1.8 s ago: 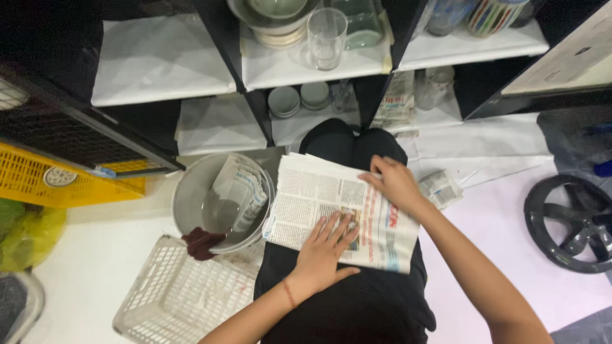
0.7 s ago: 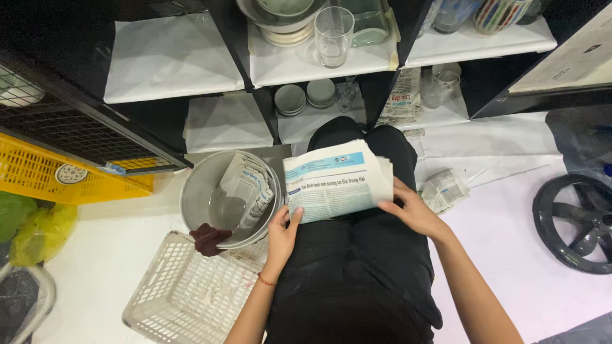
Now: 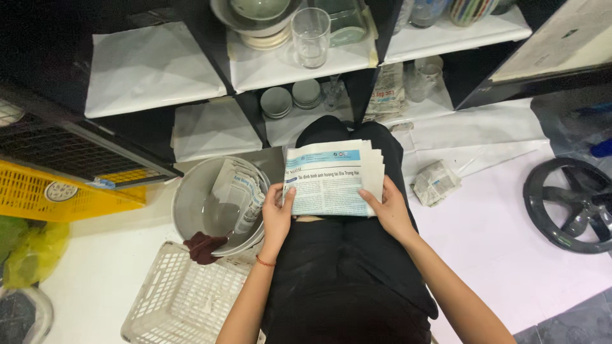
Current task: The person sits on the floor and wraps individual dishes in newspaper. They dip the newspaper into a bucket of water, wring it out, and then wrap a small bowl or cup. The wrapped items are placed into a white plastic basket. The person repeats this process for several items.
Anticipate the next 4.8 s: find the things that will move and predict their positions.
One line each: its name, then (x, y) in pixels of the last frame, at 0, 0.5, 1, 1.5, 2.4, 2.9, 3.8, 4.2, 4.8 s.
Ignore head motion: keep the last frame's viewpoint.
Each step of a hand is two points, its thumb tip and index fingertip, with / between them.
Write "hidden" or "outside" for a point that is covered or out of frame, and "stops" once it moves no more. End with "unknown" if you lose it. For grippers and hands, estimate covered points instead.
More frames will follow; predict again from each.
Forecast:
folded dry newspaper with blue banner: (333, 180) (406, 153) (422, 83) (409, 99) (419, 101) (405, 105) stops
wet newspaper with blue headlines: (239, 191) (239, 191) (239, 191) (239, 191) (239, 191) (239, 191) (231, 184) (212, 181) (194, 187)
left hand: (293, 190)/(291, 188) (373, 151)/(369, 131) (424, 76)/(434, 46) (399, 87)/(387, 82) (391, 98)/(383, 89) (347, 124)/(349, 113) (254, 200)/(248, 183) (199, 203)/(204, 195) (178, 193)/(186, 184)
right hand: (361, 192)/(363, 178) (428, 173)/(455, 157) (407, 107)/(408, 101) (376, 119)/(372, 122) (395, 88)/(393, 87) (353, 116)/(352, 108) (248, 175)/(248, 171) (230, 165)/(209, 139) (213, 200)/(207, 182)

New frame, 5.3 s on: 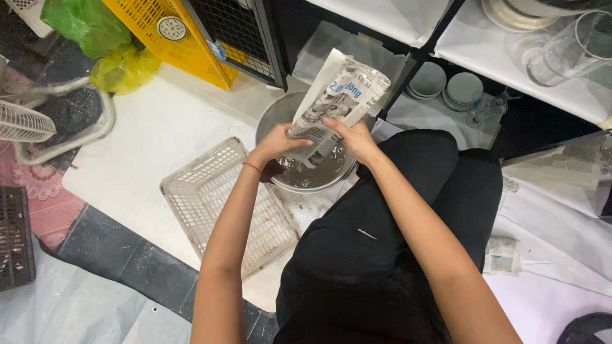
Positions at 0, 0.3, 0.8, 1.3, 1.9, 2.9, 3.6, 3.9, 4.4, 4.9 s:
wet newspaper with blue headlines: (335, 105) (337, 100) (344, 109) (348, 115) (359, 121) (363, 124) (357, 116) (353, 120) (360, 122) (364, 123)
left hand: (311, 145)/(308, 130) (308, 137)/(305, 131) (307, 141)/(304, 132) (313, 165)/(313, 147) (319, 146)/(314, 142) (315, 148)/(312, 143) (328, 158)/(323, 142) (333, 157)/(326, 149) (326, 148)/(323, 146) (324, 152)/(318, 146)
right hand: (327, 121)/(325, 111) (333, 117)/(340, 101) (324, 134)/(296, 123) (321, 134)/(318, 128) (327, 131)/(328, 129) (331, 132)/(332, 132) (325, 135)/(325, 132) (322, 137)/(320, 129) (328, 136)/(331, 136) (331, 132)/(333, 131)

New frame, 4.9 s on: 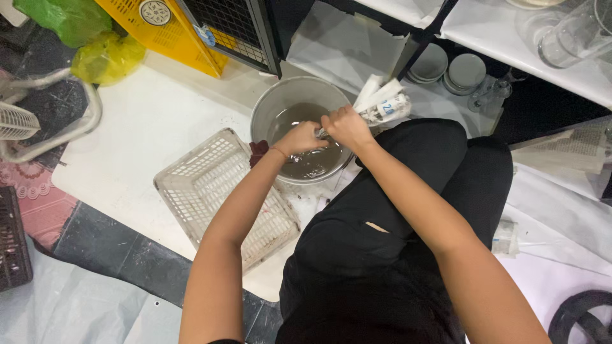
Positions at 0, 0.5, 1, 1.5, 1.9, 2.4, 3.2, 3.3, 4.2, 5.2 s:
left hand: (326, 145)/(319, 138) (314, 142)/(310, 135) (313, 138)/(313, 131) (331, 148)/(319, 144) (329, 143)/(321, 140) (328, 142)/(323, 141) (320, 146)/(315, 144) (319, 146)/(315, 145) (317, 146)/(312, 140) (312, 148)/(311, 143)

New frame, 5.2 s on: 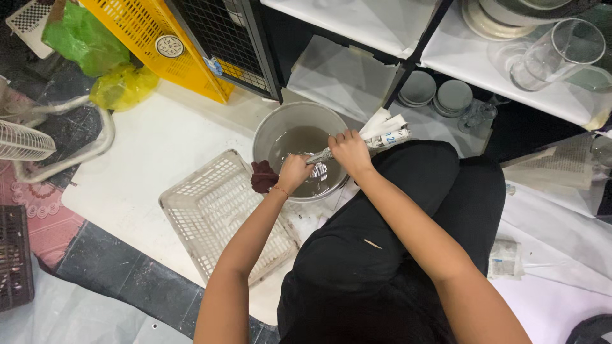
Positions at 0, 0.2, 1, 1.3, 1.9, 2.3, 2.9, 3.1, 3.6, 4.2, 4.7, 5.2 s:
wet newspaper with blue headlines: (365, 141) (363, 140) (330, 117) (318, 115) (319, 116) (320, 116) (329, 120) (336, 119) (325, 120) (320, 129) (305, 135) (274, 150)
left hand: (313, 164)/(312, 159) (320, 174)/(311, 163) (316, 166)/(312, 152) (323, 159)/(317, 144) (321, 163)/(308, 141) (320, 159)/(317, 149) (319, 160)/(321, 155) (321, 161)/(322, 155) (298, 155)/(299, 149) (288, 155)/(289, 151) (291, 163)/(293, 158) (221, 190)/(220, 184)
right hand: (339, 146)/(338, 142) (335, 149)/(330, 138) (336, 162)/(339, 137) (337, 152)/(335, 146) (331, 159)/(340, 148) (329, 163)/(338, 149) (335, 155)/(334, 152) (331, 157)/(334, 151) (344, 147)/(343, 149) (359, 140)/(348, 143) (327, 157)/(339, 137) (327, 142)/(324, 137)

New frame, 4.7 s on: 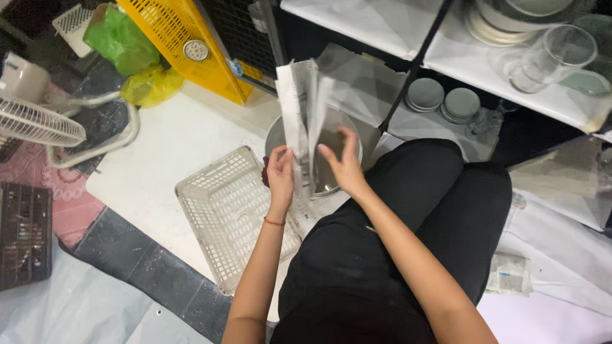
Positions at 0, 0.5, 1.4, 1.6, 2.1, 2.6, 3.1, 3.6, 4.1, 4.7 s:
wet newspaper with blue headlines: (304, 126) (274, 140) (216, 194) (220, 194) (222, 194) (224, 181) (219, 181) (175, 185) (205, 169) (227, 159)
left hand: (290, 152)/(292, 148) (224, 174)/(223, 170) (177, 244)/(174, 241) (184, 242)/(183, 240) (191, 233)/(193, 236) (186, 223)/(187, 226) (189, 224)/(190, 227) (190, 209)/(187, 203) (209, 186)/(203, 179) (243, 181)/(233, 170)
right hand: (323, 146)/(336, 129) (324, 133)/(322, 130) (259, 165)/(265, 157) (259, 167)/(263, 158) (255, 172)/(261, 169) (262, 151)/(263, 147) (259, 149)/(255, 142) (191, 204)/(188, 189) (230, 171)/(234, 177) (241, 168)/(233, 166)

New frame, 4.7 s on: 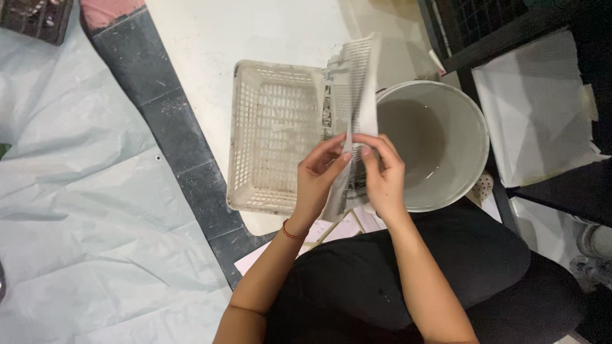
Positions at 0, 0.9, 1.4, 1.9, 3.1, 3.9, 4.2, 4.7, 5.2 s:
wet newspaper with blue headlines: (352, 119) (343, 124) (347, 126) (346, 127) (345, 123) (343, 114) (338, 109) (298, 84) (276, 66)
left hand: (350, 159)/(345, 133) (343, 148)/(346, 149) (346, 149)/(348, 150) (347, 152)/(348, 151) (317, 146)/(318, 145) (243, 113)/(242, 113) (223, 96)/(213, 88) (114, 44)/(117, 29) (53, 23)/(45, 7)
right hand: (363, 148)/(355, 138) (350, 150)/(353, 141) (355, 148)/(354, 141) (355, 148)/(354, 142) (370, 137)/(366, 137) (429, 119)/(419, 120) (447, 110)/(436, 112) (469, 108)/(455, 112) (479, 109)/(464, 111)

